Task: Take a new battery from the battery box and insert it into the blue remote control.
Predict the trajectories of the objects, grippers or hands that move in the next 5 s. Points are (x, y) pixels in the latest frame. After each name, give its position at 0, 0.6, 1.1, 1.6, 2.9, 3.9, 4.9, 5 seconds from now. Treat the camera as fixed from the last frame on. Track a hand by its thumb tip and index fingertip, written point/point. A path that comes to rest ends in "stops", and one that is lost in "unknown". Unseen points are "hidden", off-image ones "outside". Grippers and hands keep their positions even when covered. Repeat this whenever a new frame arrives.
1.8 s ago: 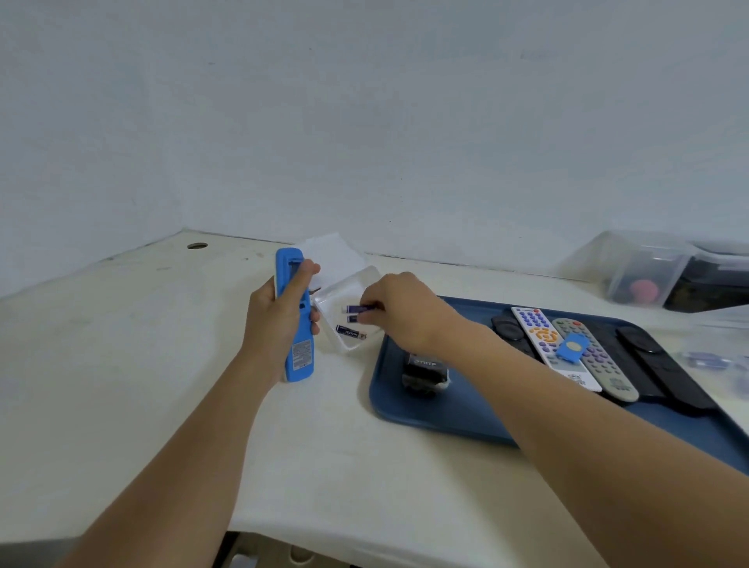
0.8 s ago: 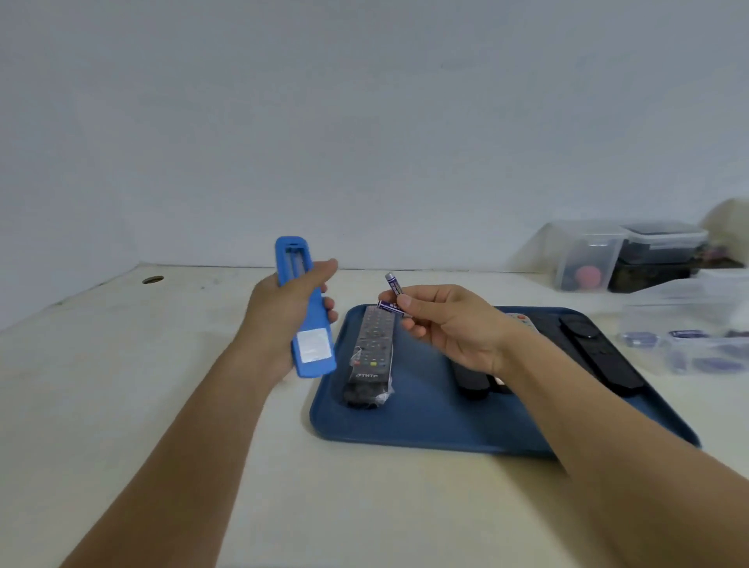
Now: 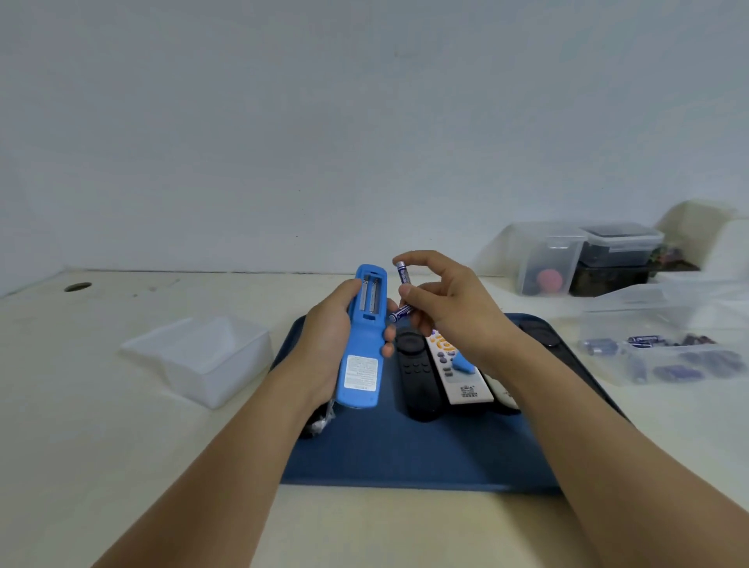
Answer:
blue and white remote control: (364, 336) (366, 334) (362, 328) (365, 330) (358, 332) (344, 315) (370, 326) (373, 327)
purple battery: (404, 274) (410, 281) (404, 273) (397, 277) hidden (329, 275) (366, 283) (370, 285)
purple battery: (400, 313) (410, 313) (414, 316) (420, 324) hidden (389, 288) (375, 284) (379, 284)
left hand: (366, 282)/(394, 306) (414, 302)/(394, 287) (403, 304)/(379, 279) (411, 310)/(387, 289) (371, 312)/(376, 287) (377, 283)/(355, 264) (355, 274)/(380, 296) (361, 276)/(382, 295)
right hand: (404, 285)/(392, 263) (403, 285)/(399, 269) (417, 273)/(420, 274) (410, 276)/(418, 269) (356, 290)/(350, 277) (405, 290)/(394, 284) (376, 298)/(377, 284) (377, 299)/(389, 279)

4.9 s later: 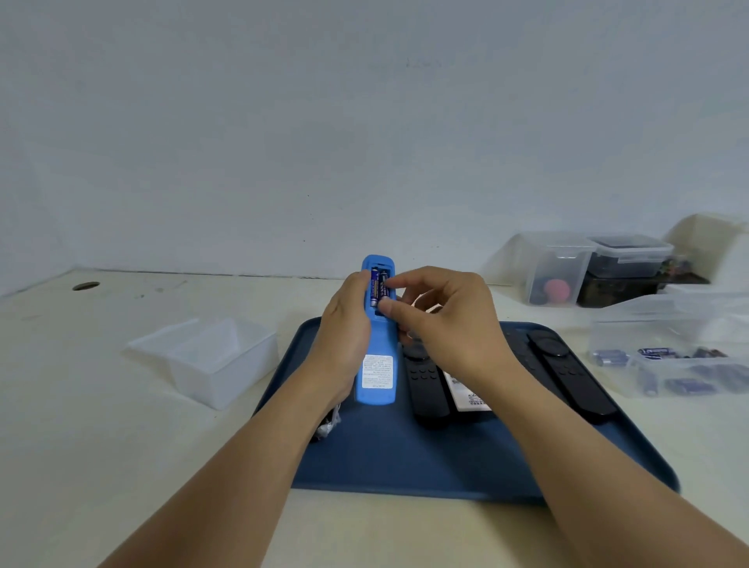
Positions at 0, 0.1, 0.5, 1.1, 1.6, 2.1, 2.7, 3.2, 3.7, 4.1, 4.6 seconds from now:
blue and white remote control: (378, 330) (381, 332) (386, 335) (394, 341) (397, 343) (396, 343) (396, 338) (399, 332) (400, 331) (403, 331) (405, 337)
blue battery cover: (476, 365) (476, 365) (476, 365) (480, 355) (461, 319) (440, 278) (427, 300) (412, 295) (409, 290) (410, 284) (417, 287)
purple battery: (374, 287) (378, 290) (377, 288) (385, 295) (390, 296) (391, 298) (392, 294) hidden hidden hidden hidden
purple battery: (384, 288) (388, 289) (387, 288) (394, 296) (399, 296) (400, 300) (400, 295) hidden hidden hidden hidden
left hand: (364, 278)/(388, 300) (369, 280)/(390, 300) (388, 296)/(398, 286) (396, 303)/(406, 287) (402, 305)/(409, 287) (387, 290)/(420, 293) (389, 289)/(411, 281) (390, 285)/(404, 267) (394, 287)/(410, 267) (419, 288)/(425, 271) (417, 326)/(415, 283)
right hand: (385, 303)/(386, 288) (386, 303)/(398, 284) (435, 285)/(430, 279) (457, 377)/(460, 335) (440, 304)/(447, 294) (425, 279)/(439, 259) (403, 304)/(419, 294) (410, 293)/(400, 302) (408, 287)/(391, 296) (412, 286)/(403, 298) (401, 293)/(406, 275)

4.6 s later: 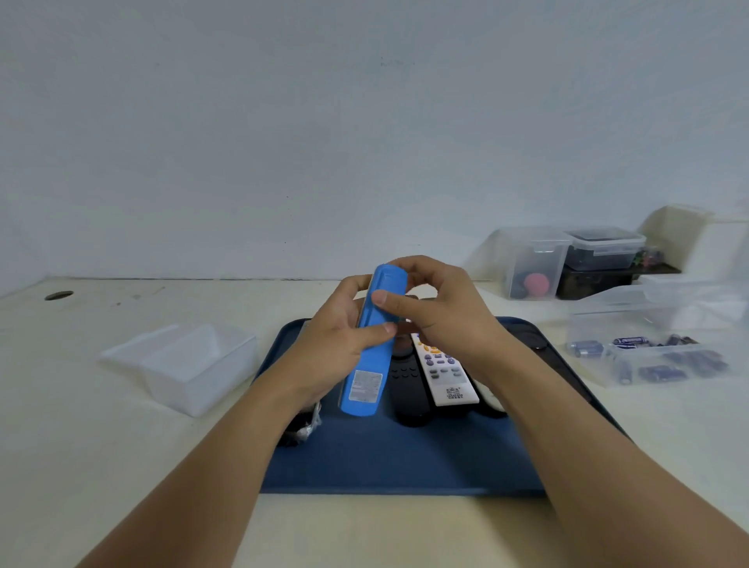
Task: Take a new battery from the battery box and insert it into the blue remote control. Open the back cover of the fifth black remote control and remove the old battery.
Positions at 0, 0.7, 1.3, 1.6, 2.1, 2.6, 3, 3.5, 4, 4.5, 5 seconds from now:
blue and white remote control: (376, 340) (349, 377) (348, 407) stops
plastic-wrapped black remote control: (302, 422) (301, 387) (343, 299) (353, 305) (364, 317) (348, 311) (350, 305) (348, 307) (349, 317) stops
black battery cover: hidden hidden (333, 331) (351, 343) (357, 351) (364, 329) (383, 381) stops
purple battery: hidden hidden hidden hidden hidden hidden (359, 336) (360, 340) (364, 354) stops
purple battery: hidden hidden hidden hidden hidden (350, 339) (350, 337) (352, 340) (357, 350) stops
left hand: (395, 326)/(392, 284) (328, 383)/(297, 365) (339, 279)/(371, 293) (348, 284)/(380, 301) (355, 291)/(388, 307) (340, 288)/(372, 301) (338, 282)/(372, 297) (341, 282)/(376, 296) (339, 286)/(374, 307) stops
right hand: (377, 294)/(382, 276) (351, 403)/(359, 373) (373, 297)/(377, 274) (364, 319)/(358, 302) (377, 316)/(365, 307) (387, 302)/(380, 292) (437, 313)/(437, 309) (367, 325)/(356, 317) (364, 331)/(353, 326) stops

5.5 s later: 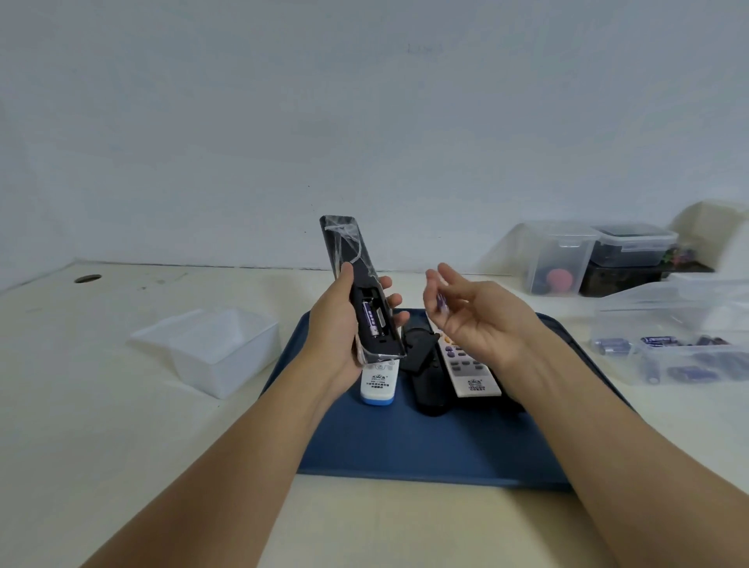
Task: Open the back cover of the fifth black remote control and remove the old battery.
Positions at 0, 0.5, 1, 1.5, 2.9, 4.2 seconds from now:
plastic-wrapped black remote control: (362, 289) (393, 268) (399, 342) (399, 337) (406, 349) (380, 309)
purple battery: (370, 317) (440, 265) hidden hidden (439, 281) hidden
left hand: (352, 262)/(394, 286) (332, 251)/(337, 250) (426, 304)/(428, 314) (431, 298)/(426, 300) (440, 316)/(433, 315) (411, 286)/(405, 290)
right hand: (434, 292)/(429, 271) (450, 246)/(462, 265) (434, 263)/(454, 252) (423, 276)/(425, 261) (431, 282)/(440, 268) (552, 294)/(528, 279)

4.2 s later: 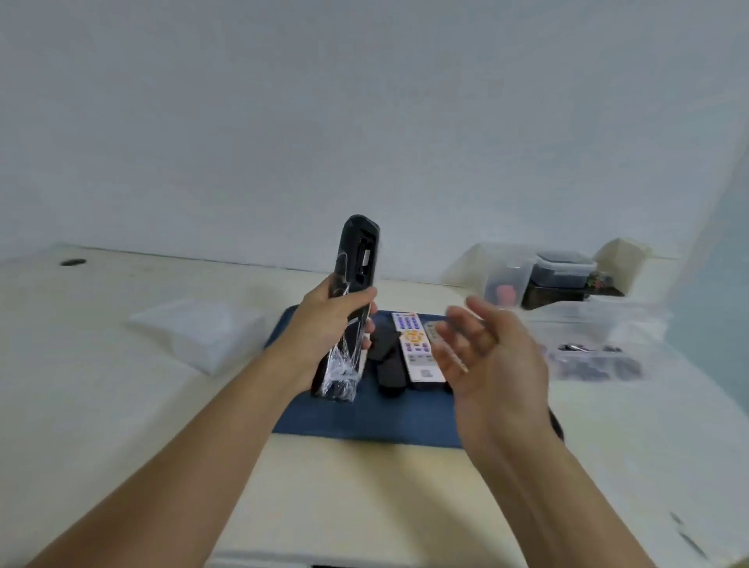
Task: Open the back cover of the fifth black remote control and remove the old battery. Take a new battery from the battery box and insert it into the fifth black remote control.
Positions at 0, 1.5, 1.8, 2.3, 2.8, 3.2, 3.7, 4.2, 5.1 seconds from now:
plastic-wrapped black remote control: (349, 308) (143, 328) (146, 328) (154, 331) (157, 330) (157, 338) (248, 311) (368, 341) (372, 342)
purple battery: hidden hidden hidden hidden hidden (223, 305) (326, 291) (398, 281) (380, 281)
purple battery: hidden hidden hidden hidden hidden (231, 309) (335, 300) (404, 285) hidden
translucent white battery box: (211, 335) (214, 299) (214, 298) (206, 306) (221, 328) stops
left hand: (374, 291)/(370, 294) (168, 300)/(180, 284) (173, 303)/(184, 285) (178, 304)/(184, 286) (179, 301)/(180, 308) (178, 310)/(177, 313) (246, 263)/(275, 298) (373, 286)/(397, 328) (372, 288)/(386, 298)
right hand: (471, 303)/(457, 292) (217, 344)/(189, 320) (206, 339)/(195, 331) (220, 337)/(218, 345) (209, 341)/(231, 356) (230, 293)/(227, 298) (338, 283)/(324, 288) (413, 271)/(406, 269) (378, 295)/(373, 285)

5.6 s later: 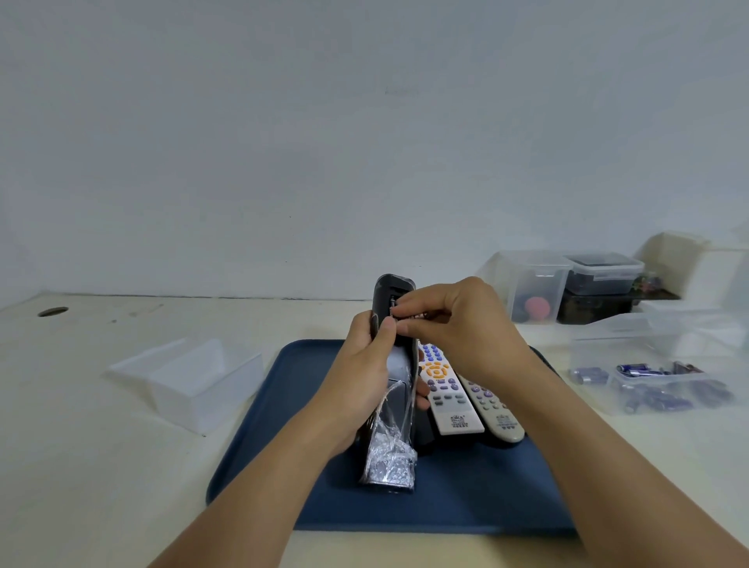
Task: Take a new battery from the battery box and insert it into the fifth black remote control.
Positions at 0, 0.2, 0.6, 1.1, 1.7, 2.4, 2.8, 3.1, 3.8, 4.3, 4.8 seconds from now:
plastic-wrapped black remote control: (392, 383) (394, 383) (390, 385) (385, 382) (384, 384) (390, 377) (361, 374) (343, 366) (343, 378) (374, 387) (379, 378)
black battery cover: (393, 386) (393, 386) (393, 386) (393, 386) (393, 386) (393, 386) (393, 386) (393, 386) (413, 312) (413, 300) (416, 313)
purple battery: (394, 306) (396, 309) (395, 309) (394, 309) (397, 310) (394, 316) (365, 309) (339, 300) (345, 312) (381, 319) (378, 313)
purple battery: hidden hidden hidden (423, 310) (410, 311) (401, 315) (370, 305) (348, 298) (354, 310) (390, 318) (388, 313)
left hand: (395, 309)/(408, 317) (400, 315)/(407, 320) (398, 315)/(411, 327) (395, 314)/(406, 324) (394, 315)/(405, 326) (391, 315)/(407, 324) (369, 314)/(375, 320) (350, 307)/(347, 316) (354, 323)/(355, 331) (371, 311)/(408, 351) (369, 309)/(401, 341)
right hand: (397, 325)/(394, 311) (399, 327)/(394, 317) (404, 323)/(397, 307) (425, 290)/(438, 288) (410, 289)/(425, 290) (397, 295)/(401, 289) (371, 306)/(368, 303) (405, 306)/(410, 277) (402, 323)/(420, 284) (397, 315)/(421, 268) (398, 320)/(419, 306)

